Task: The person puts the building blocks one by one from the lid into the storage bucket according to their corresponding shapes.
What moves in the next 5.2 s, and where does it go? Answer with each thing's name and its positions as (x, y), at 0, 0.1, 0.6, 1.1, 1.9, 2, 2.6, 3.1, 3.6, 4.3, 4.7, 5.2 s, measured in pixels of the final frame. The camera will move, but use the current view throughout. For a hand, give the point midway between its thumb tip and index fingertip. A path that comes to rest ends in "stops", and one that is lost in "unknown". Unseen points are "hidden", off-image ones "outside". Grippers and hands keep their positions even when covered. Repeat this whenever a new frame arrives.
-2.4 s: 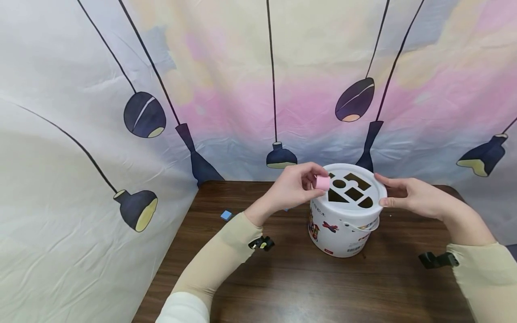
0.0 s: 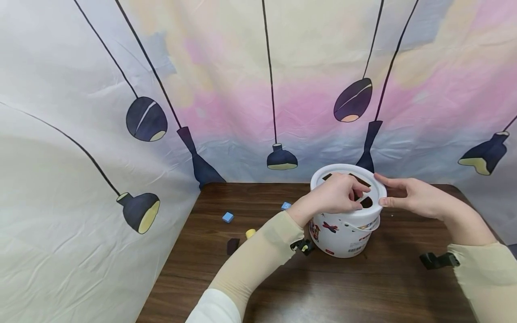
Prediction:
small blue block: (228, 217) (228, 217) (228, 217) (228, 217) (228, 217) (228, 217) (228, 216) (227, 216) (227, 216) (227, 212) (236, 203) (263, 194)
left hand: (361, 200) (360, 200) (353, 196) (315, 189) (224, 209) (222, 211) (221, 218) (220, 216) (222, 218) (223, 214) (235, 204) (262, 195)

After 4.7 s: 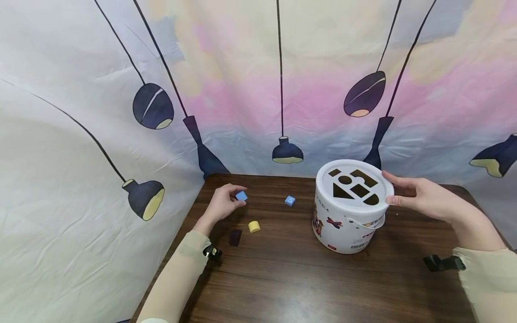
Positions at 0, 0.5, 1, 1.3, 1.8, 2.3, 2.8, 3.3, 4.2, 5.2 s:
small blue block: (241, 196) (268, 188) (298, 167) (323, 166) (333, 162) (335, 165) (337, 167) (337, 167) hidden hidden
left hand: (239, 196) (266, 189) (296, 166) (321, 165) (333, 160) (334, 164) (336, 166) (335, 168) (333, 167) (293, 180)

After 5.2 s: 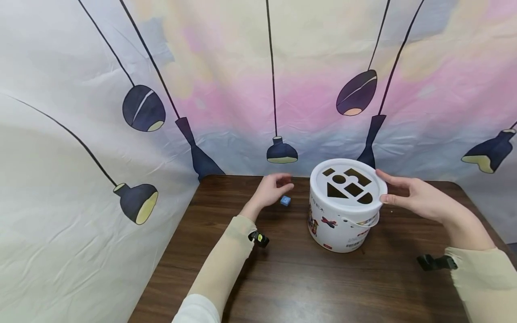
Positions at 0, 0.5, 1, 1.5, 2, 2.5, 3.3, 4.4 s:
left hand: (287, 180) (285, 196) (284, 196) (284, 199) (282, 202) (283, 202) (283, 205) (279, 193)

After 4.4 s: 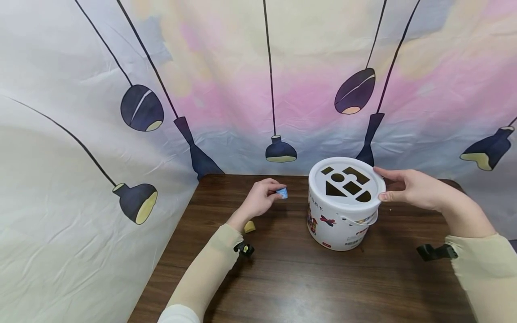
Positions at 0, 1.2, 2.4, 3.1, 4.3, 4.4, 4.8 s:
small blue block: (282, 193) (297, 174) (324, 165) (326, 163) hidden hidden hidden
left hand: (278, 192) (293, 175) (321, 165) (325, 163) (324, 167) (324, 167) (318, 167)

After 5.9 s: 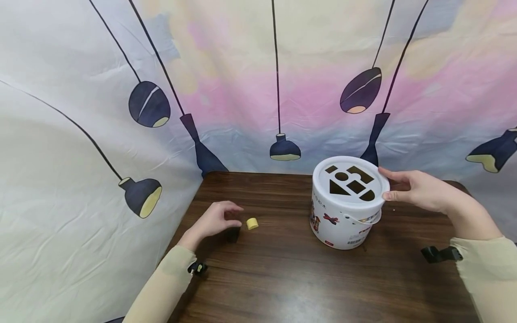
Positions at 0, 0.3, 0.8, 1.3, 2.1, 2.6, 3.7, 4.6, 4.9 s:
dark brown triangular block: (233, 234) (233, 234) (233, 233) (231, 233) (231, 234) (232, 234) (268, 201) (332, 185) (337, 185)
left hand: (236, 217) (229, 227) (229, 233) (231, 237) (229, 238) (228, 236) (264, 204) (328, 186) (332, 186)

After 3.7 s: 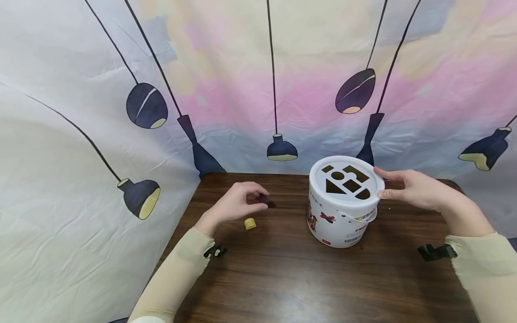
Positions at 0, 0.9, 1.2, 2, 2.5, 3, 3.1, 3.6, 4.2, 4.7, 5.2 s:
dark brown triangular block: (266, 201) (328, 184) (333, 184) (335, 185) hidden hidden hidden hidden hidden hidden hidden
left hand: (261, 203) (324, 185) (329, 185) (331, 187) (330, 188) (329, 187) (328, 185) (293, 177) (253, 207) (243, 222) (245, 223)

